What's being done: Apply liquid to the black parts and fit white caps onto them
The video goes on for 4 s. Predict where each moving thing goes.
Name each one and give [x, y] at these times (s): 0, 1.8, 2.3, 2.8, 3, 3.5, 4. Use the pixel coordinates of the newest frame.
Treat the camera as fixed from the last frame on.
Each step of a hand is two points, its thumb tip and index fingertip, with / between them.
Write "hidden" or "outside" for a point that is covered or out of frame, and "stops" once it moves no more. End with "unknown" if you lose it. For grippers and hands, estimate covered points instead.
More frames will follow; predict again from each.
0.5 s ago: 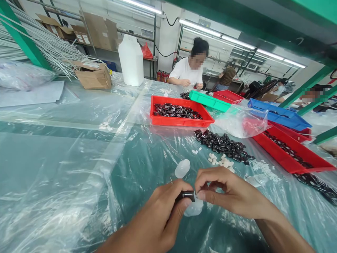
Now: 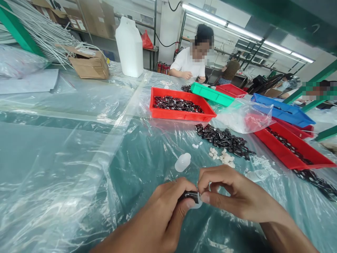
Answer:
translucent squeeze bottle: [196, 204] [196, 204] [196, 204] [196, 204] [195, 200] [207, 177] [210, 183]
small black plastic part: hidden hidden [327, 229] [205, 214] [168, 210] [181, 172] [184, 176]
right hand: [198, 197]/[202, 205] outside outside/[321, 217] [203, 215]/[201, 191] [198, 209]/[194, 188] [209, 187]/[209, 165] [208, 197]/[206, 176]

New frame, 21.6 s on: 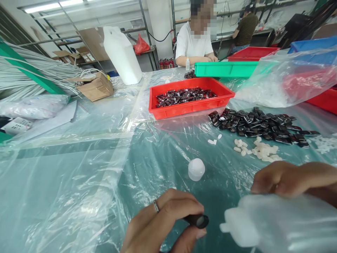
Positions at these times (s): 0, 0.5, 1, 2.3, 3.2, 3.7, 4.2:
translucent squeeze bottle: hidden [232, 225] [216, 235] stops
small black plastic part: hidden [183, 212] [181, 206] [164, 247] hidden hidden outside
small off-white cap: hidden hidden [243, 145] hidden hidden hidden outside

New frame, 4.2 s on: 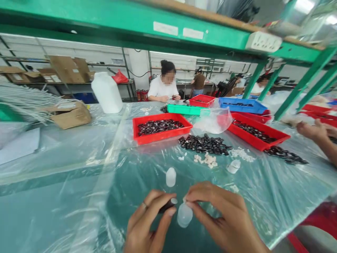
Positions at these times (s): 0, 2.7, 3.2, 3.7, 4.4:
translucent squeeze bottle: [185, 215] [185, 215] [185, 215] [182, 217] [189, 180]
small black plastic part: hidden hidden outside outside [163, 185]
right hand: [193, 200]/[189, 202] [290, 154]/[289, 153] outside [183, 229]/[179, 209] [190, 183]/[183, 171]

